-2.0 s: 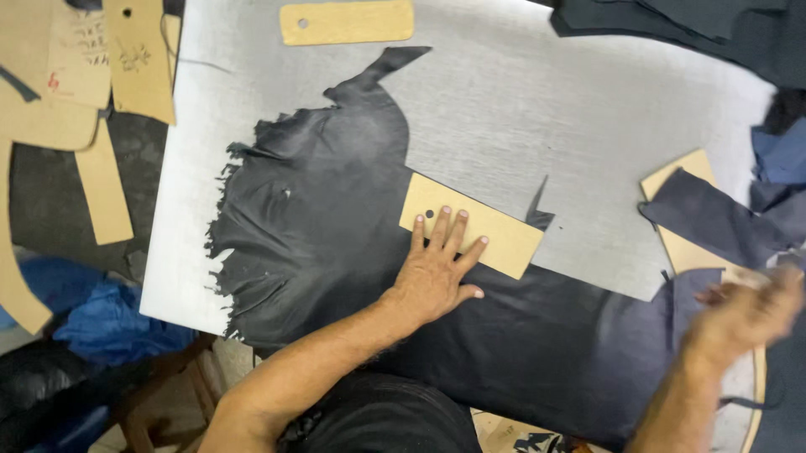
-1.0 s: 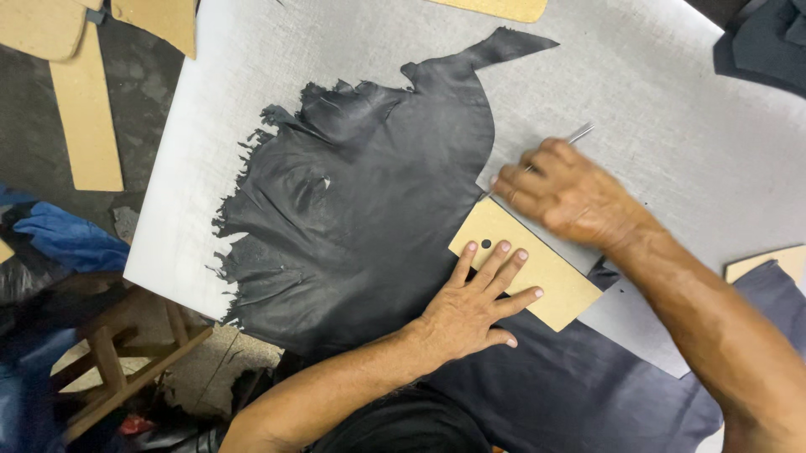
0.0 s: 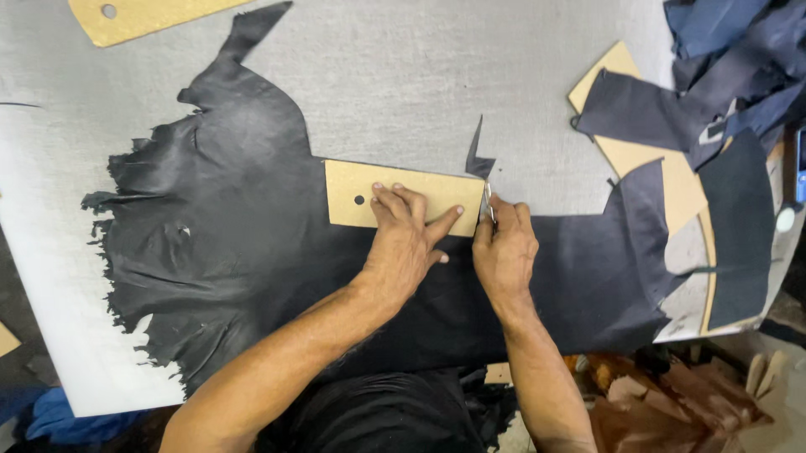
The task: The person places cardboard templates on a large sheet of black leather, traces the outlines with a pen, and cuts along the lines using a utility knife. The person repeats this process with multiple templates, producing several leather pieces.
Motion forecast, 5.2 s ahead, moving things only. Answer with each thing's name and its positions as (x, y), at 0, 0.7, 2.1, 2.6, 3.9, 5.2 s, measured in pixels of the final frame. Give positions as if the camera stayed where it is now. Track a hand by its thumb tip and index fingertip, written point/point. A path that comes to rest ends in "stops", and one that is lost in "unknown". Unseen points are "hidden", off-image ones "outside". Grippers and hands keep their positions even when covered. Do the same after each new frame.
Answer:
metal utility knife: (489, 204) (462, 271) (489, 252) hidden (506, 264) hidden
tapered rectangular cardboard template with hole: (403, 199) (412, 205) (407, 204) (646, 374) hidden hidden
rectangular black leather piece: hidden hidden hidden (419, 207) (473, 300) hidden
left hand: (442, 258)/(459, 202) (413, 206)/(424, 198) (376, 181)/(408, 171) (374, 201)/(364, 175) (438, 271)/(435, 260) outside
right hand: (487, 216)/(492, 198) (476, 285)/(478, 265) (460, 245)/(484, 203) (644, 437)/(650, 435) (486, 276)/(469, 249) outside

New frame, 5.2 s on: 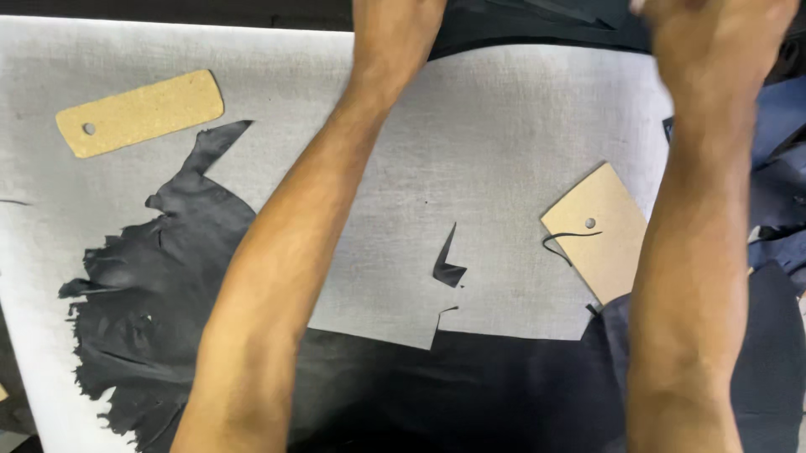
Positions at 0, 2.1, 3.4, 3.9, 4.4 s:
large black leather sheet: (340, 377) (340, 377) (328, 365) (306, 367) (305, 363)
right hand: (610, 42)/(624, 39) (171, 414)/(165, 396) (279, 320)/(306, 264) (210, 288)/(220, 231) (211, 289)/(222, 232)

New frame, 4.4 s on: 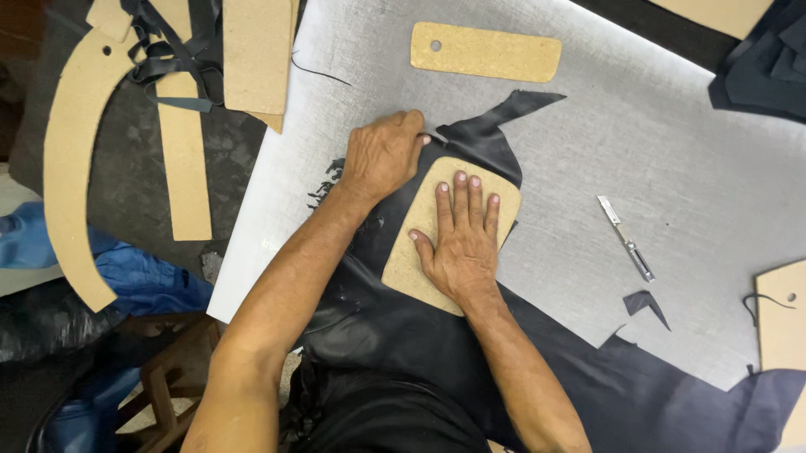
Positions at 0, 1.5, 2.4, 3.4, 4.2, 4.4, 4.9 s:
large black leather sheet: (447, 330) (458, 357) stops
metal utility knife: (626, 238) (428, 219) (456, 128) (529, 228) (471, 363) (520, 307) (500, 298)
wide rounded cardboard template: (451, 234) (426, 227) (437, 229) (451, 244) (468, 243) (467, 250) (461, 251)
left hand: (426, 139)/(412, 137) (460, 270)/(456, 232) (475, 269)/(472, 211) (471, 267)/(503, 208) (480, 281)/(512, 218) (468, 293)/(512, 230) (465, 296)/(507, 229)
right hand: (414, 236)/(446, 191) (472, 232)/(452, 217) (482, 124)/(461, 115) (537, 243)/(536, 217) (469, 377)/(478, 362) (510, 319)/(526, 298) (495, 302)/(508, 285)

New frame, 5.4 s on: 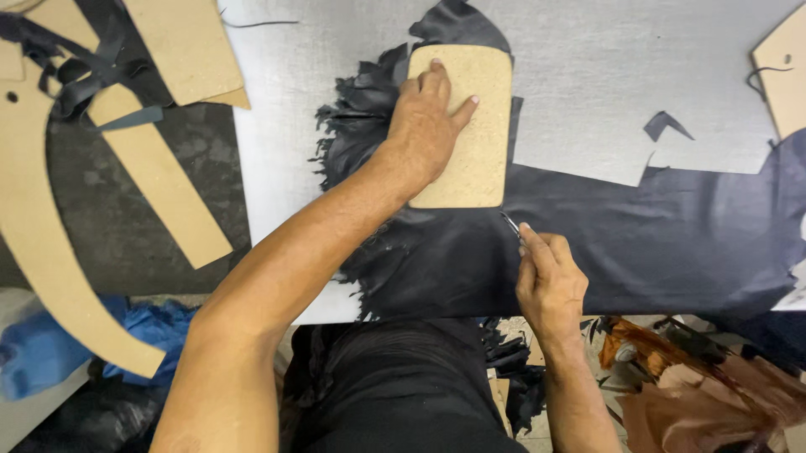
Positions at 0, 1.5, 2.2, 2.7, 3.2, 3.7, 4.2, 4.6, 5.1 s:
large black leather sheet: (491, 252) (491, 252) (491, 252) (491, 252) (491, 252) (491, 252) (491, 252) (491, 252) (533, 227)
metal utility knife: (514, 228) (569, 238) (634, 339) (710, 100) outside (637, 105) (617, 255) (642, 132) (583, 151)
wide rounded cardboard template: (458, 126) (543, 184) hidden hidden hidden hidden hidden hidden hidden
rounded black leather piece: hidden (494, 144) (516, 139) (708, 148) outside outside stops
pointed black leather scrap: (456, 25) (456, 25) (456, 25) (456, 25) (456, 25) outside (333, 206) hidden hidden
small V-shaped leather scrap: (664, 125) (664, 125) (664, 125) (664, 125) (664, 125) (639, 101) hidden hidden hidden
left hand: (436, 146)/(477, 91) (463, 168)/(470, 136) (496, 85)/(481, 70) (619, 156)/(608, 149) outside outside (328, 229)/(321, 241) (388, 219)/(346, 220) (316, 159)/(316, 162)
right hand: (516, 246)/(510, 226) (560, 243)/(556, 234) (638, 327)/(642, 320) (720, 94)/(723, 78) outside (651, 108)/(660, 89) (634, 255)/(626, 252) (629, 157)/(645, 128) (564, 151)/(576, 145)

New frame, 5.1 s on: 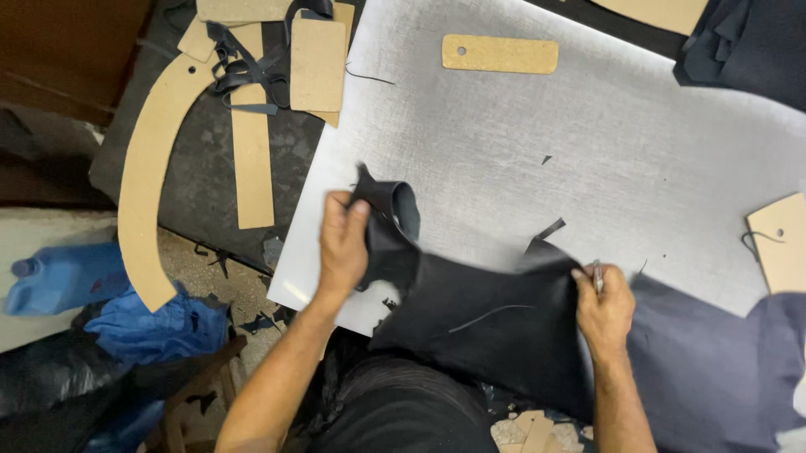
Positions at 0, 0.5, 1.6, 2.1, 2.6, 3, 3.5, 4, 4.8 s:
large black leather sheet: (529, 321) (439, 240) (472, 256) (488, 269) (471, 259) (482, 277) (496, 264) stops
metal utility knife: (597, 277) (451, 251) outside stops
curved cardboard template: (142, 176) (142, 176) (142, 176) (142, 176) (142, 176) (142, 176) (142, 176) (142, 176) (231, 132)
left hand: (368, 201)/(367, 204) (267, 53)/(242, 18) (279, 261)/(281, 254) (517, 261)/(493, 211) (755, 363)/(775, 313) (559, 285)/(568, 232) (394, 219)/(374, 172) (275, 137)/(271, 120) (238, 64)/(229, 55)
right hand: (575, 267)/(587, 266) (472, 250)/(475, 226) (721, 333)/(727, 347) (690, 385)/(697, 397) (716, 428)/(720, 434) (698, 386)/(702, 392) (535, 284)/(582, 264) (396, 202)/(429, 157) (394, 202)/(428, 159)

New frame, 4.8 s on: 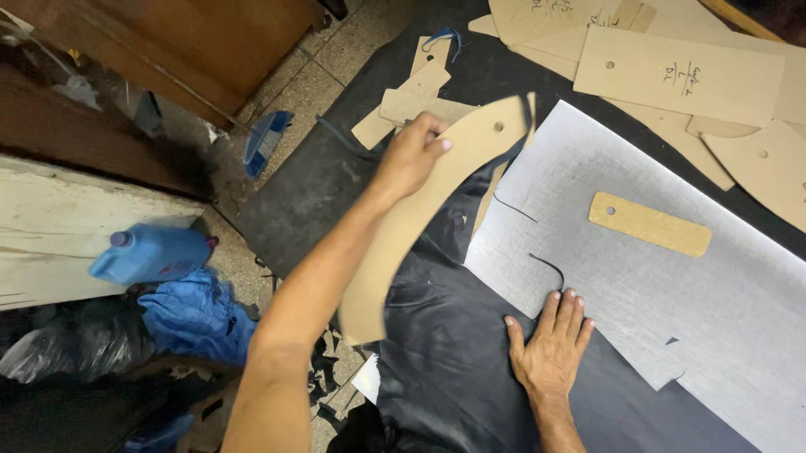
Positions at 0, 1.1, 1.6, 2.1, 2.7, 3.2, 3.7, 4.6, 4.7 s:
curved cardboard template: (409, 201) (468, 228) stops
long straight cardboard strip template: hidden (408, 160) (360, 290) outside outside outside outside outside outside
left hand: (440, 143)/(434, 131) (399, 206)/(381, 184) (357, 334)/(358, 297) outside outside outside outside (695, 406)/(722, 389) (708, 389)/(731, 367)
right hand: (510, 318)/(560, 293) (516, 306)/(562, 281) (463, 427)/(488, 382) outside outside outside outside outside outside

